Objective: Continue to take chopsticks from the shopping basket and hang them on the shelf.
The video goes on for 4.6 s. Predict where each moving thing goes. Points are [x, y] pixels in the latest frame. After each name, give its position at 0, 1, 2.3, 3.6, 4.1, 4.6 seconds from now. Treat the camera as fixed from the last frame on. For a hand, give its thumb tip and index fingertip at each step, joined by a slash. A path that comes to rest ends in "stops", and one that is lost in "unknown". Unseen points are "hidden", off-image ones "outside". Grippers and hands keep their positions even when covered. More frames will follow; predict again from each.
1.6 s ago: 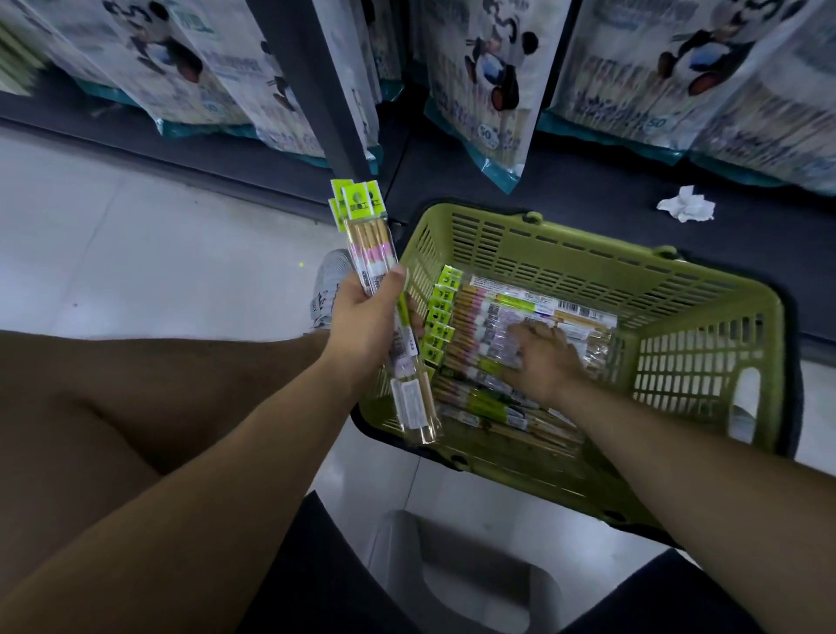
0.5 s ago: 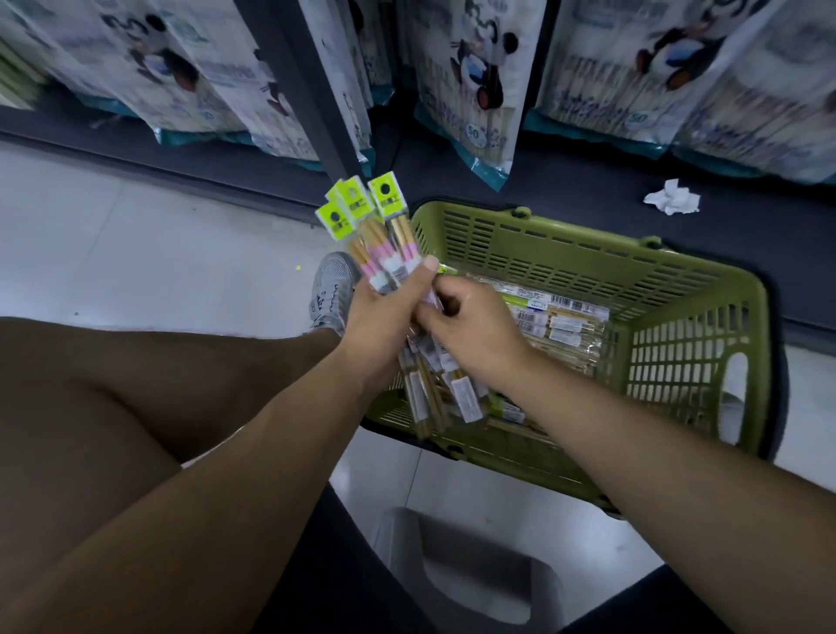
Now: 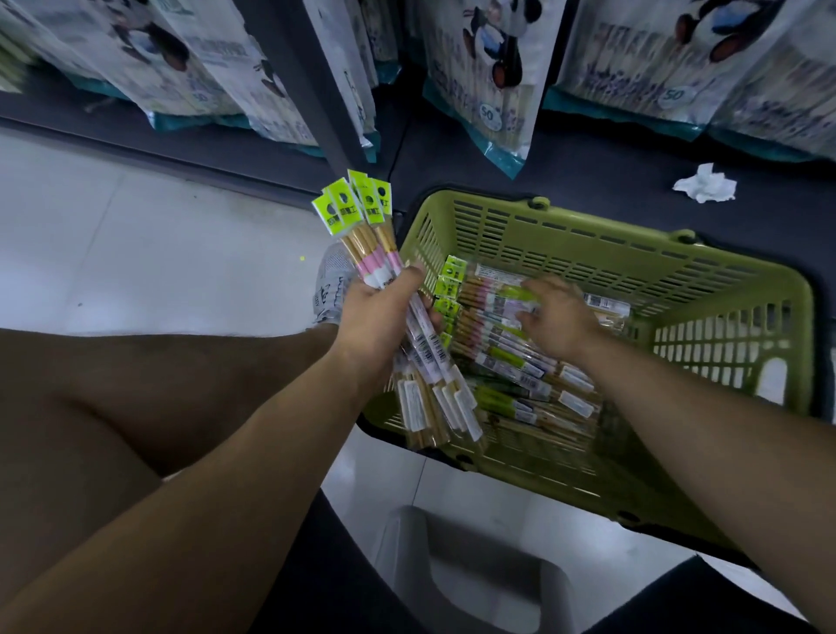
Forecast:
bunch of green-tagged chopstick packs: [402, 311] [406, 309] [738, 113] hidden hidden hidden
left hand: [419, 268]/[410, 283] [422, 266]/[412, 283] outside unknown
right hand: [519, 313]/[526, 287] [527, 323]/[528, 307] unknown

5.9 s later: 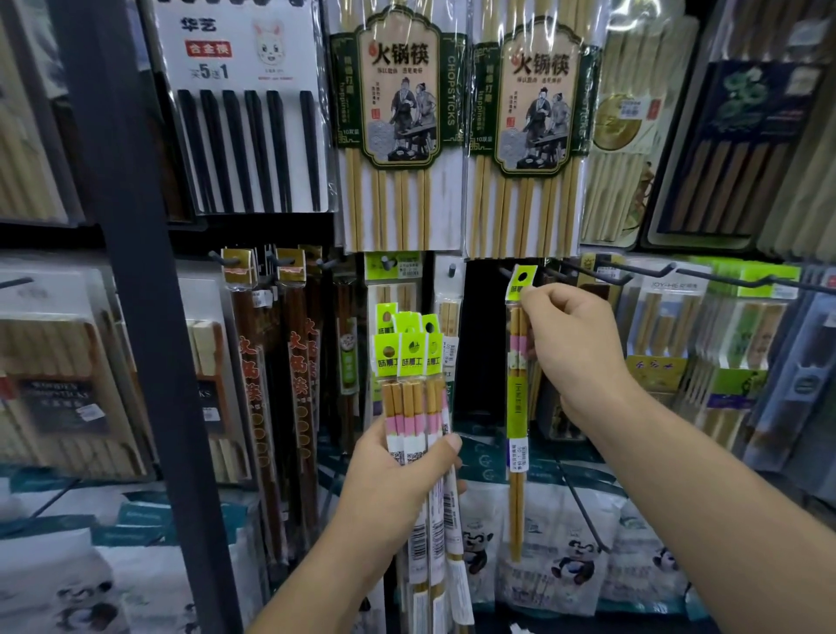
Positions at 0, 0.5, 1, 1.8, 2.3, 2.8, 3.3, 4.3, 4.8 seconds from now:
green-tagged chopstick pack: [517, 412] [515, 411] [491, 384] [491, 384] hidden hidden hidden hidden hidden
green-tagged chopstick pack: hidden hidden [461, 465] [522, 411] [505, 391] [493, 405] hidden hidden hidden
green-tagged chopstick pack: hidden hidden hidden hidden hidden [459, 470] [502, 413] [501, 403] hidden
green-tagged chopstick pack: hidden hidden hidden hidden hidden hidden hidden [477, 434] [508, 410]
left hand: [449, 436]/[437, 429] [448, 435]/[438, 427] [466, 435]/[456, 412] [452, 433]/[442, 430] [473, 444]/[457, 433] [470, 416]/[457, 410] [452, 428]/[445, 426] [449, 410]/[441, 426] [463, 422]/[440, 435]
right hand: [526, 291]/[513, 321] [517, 288]/[504, 321] [472, 344]/[463, 362] [525, 282]/[507, 323] [516, 315]/[522, 354] [478, 336]/[470, 363] [522, 286]/[505, 311] [491, 311]/[477, 337] [521, 285]/[506, 315]

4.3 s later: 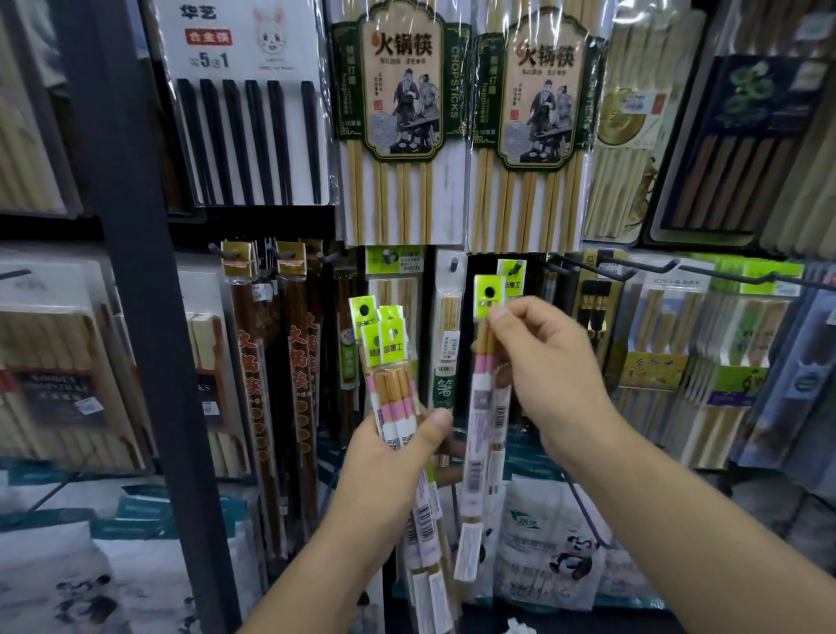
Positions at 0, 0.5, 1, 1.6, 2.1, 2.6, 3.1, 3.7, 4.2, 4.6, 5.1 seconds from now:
green-tagged chopstick pack: [478, 429] [509, 406] [495, 381] hidden hidden hidden hidden hidden hidden hidden hidden
green-tagged chopstick pack: hidden hidden [432, 472] [492, 408] [524, 407] [508, 388] [500, 375] hidden hidden hidden hidden
green-tagged chopstick pack: hidden hidden hidden hidden hidden hidden [425, 475] [504, 404] [503, 387] [503, 387] hidden
green-tagged chopstick pack: hidden hidden hidden hidden hidden hidden hidden hidden [435, 472] [455, 462] [508, 405]
left hand: [450, 405]/[442, 421] [464, 417]/[441, 430] [438, 398]/[452, 419] [425, 401]/[439, 425] [435, 403]/[447, 431] [435, 401]/[438, 422] [456, 406]/[456, 403] [433, 406]/[440, 414] [438, 408]/[446, 418] [445, 411]/[463, 408] [437, 414]/[451, 419]
right hand: [492, 306]/[479, 332] [523, 280]/[508, 310] [458, 348]/[452, 364] [524, 280]/[505, 301] [524, 275]/[510, 305] [525, 294]/[519, 314] [444, 359]/[443, 378] [523, 278]/[512, 301] [527, 306]/[530, 322] [474, 332]/[466, 365] [531, 275]/[516, 311]

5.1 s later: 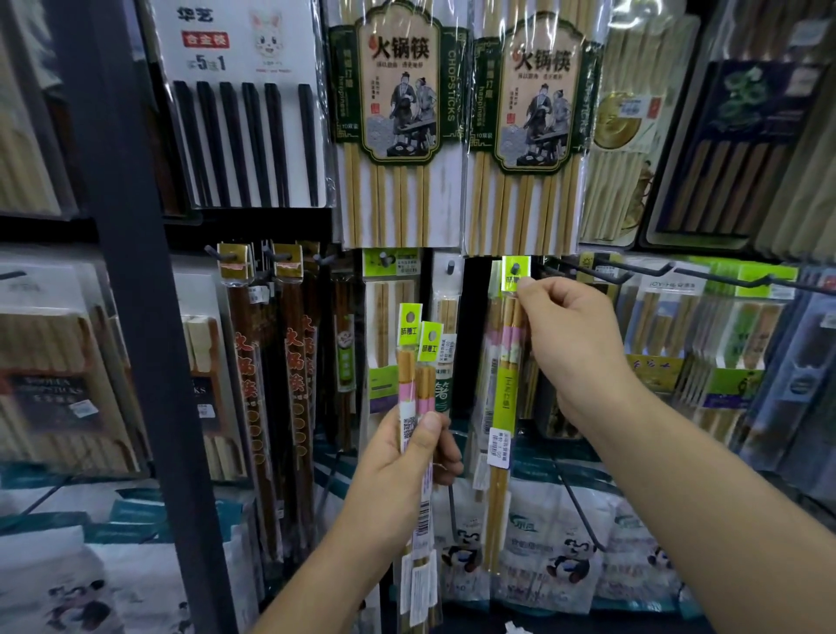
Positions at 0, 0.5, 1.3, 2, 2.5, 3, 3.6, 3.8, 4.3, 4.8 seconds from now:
green-tagged chopstick pack: [504, 408] [497, 380] hidden hidden hidden hidden hidden hidden hidden hidden
green-tagged chopstick pack: [423, 471] [425, 471] [485, 409] [493, 393] [493, 393] hidden hidden hidden hidden hidden
green-tagged chopstick pack: hidden hidden hidden [421, 463] [464, 441] [518, 414] [507, 395] [496, 382] hidden hidden
green-tagged chopstick pack: hidden hidden hidden [409, 456] [432, 456] [429, 454] [431, 465] [431, 465] [488, 419] [497, 394]
left hand: [433, 417]/[447, 422] [434, 413]/[440, 419] [425, 412]/[445, 442] [422, 409]/[443, 426] [444, 409]/[471, 407] [437, 417]/[469, 420] [442, 419]/[473, 417] [445, 418]/[464, 407] [490, 399]/[507, 392] [508, 410]/[499, 390]
right hand: [527, 278]/[513, 314] [523, 310]/[524, 327] [522, 290]/[510, 305] [528, 302]/[521, 328] [486, 330]/[479, 362] [515, 280]/[501, 312] [516, 288]/[510, 320] [521, 305]/[523, 324] [520, 286]/[509, 303] [520, 288]/[513, 309]

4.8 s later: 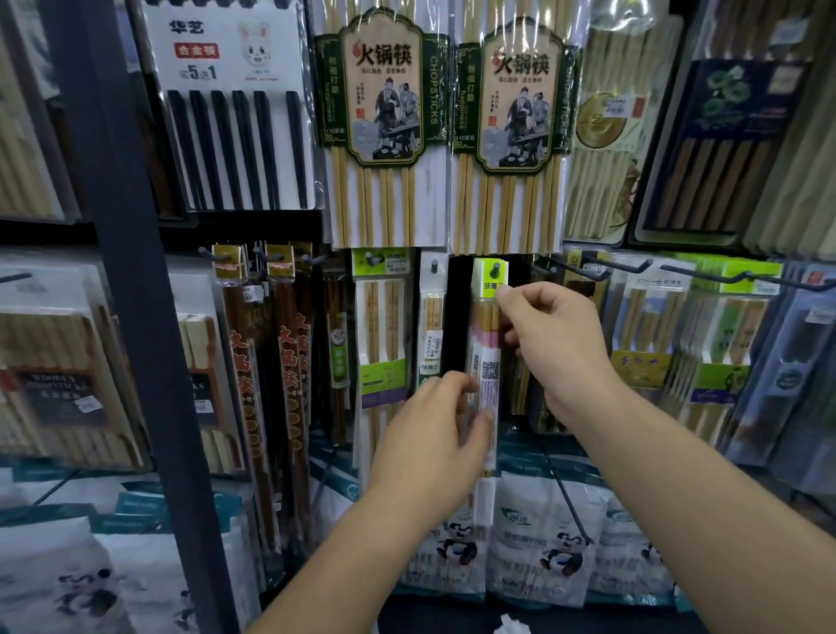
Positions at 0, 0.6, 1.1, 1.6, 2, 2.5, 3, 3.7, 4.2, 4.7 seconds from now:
green-tagged chopstick pack: [486, 390] [485, 373] [478, 353] [477, 358] [477, 358] hidden hidden hidden hidden hidden
left hand: [490, 404]/[483, 385] [501, 314]/[471, 301] [485, 305]/[472, 302] [514, 425]/[465, 372] outside outside outside outside outside outside
right hand: [503, 285]/[495, 306] [490, 356]/[487, 320] [478, 351]/[485, 310] [510, 459]/[500, 427] outside outside outside outside outside outside

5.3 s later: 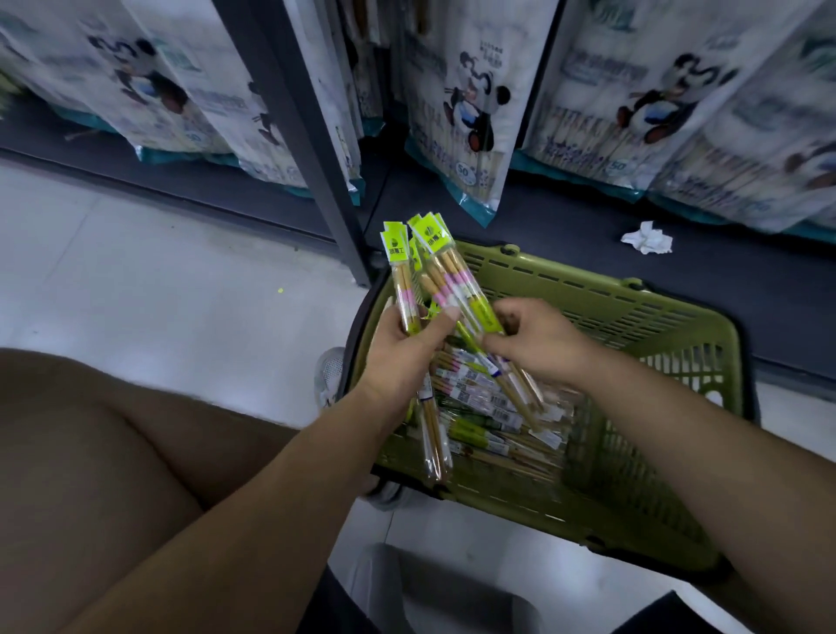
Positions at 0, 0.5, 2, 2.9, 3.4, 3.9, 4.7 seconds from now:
second bunch of green-tagged chopstick packs: [418, 350] [403, 338] [378, 328] [377, 330] [500, 291] hidden hidden
green-tagged chopstick pack: hidden hidden hidden [488, 358] [551, 277] hidden hidden
left hand: [455, 307]/[442, 307] [420, 302]/[425, 303] [396, 287]/[392, 293] [397, 287]/[391, 293] [547, 246]/[532, 236] unknown
right hand: [476, 340]/[476, 339] [426, 349]/[428, 337] [497, 391]/[500, 386] [485, 366]/[495, 359] [532, 303]/[552, 306] unknown

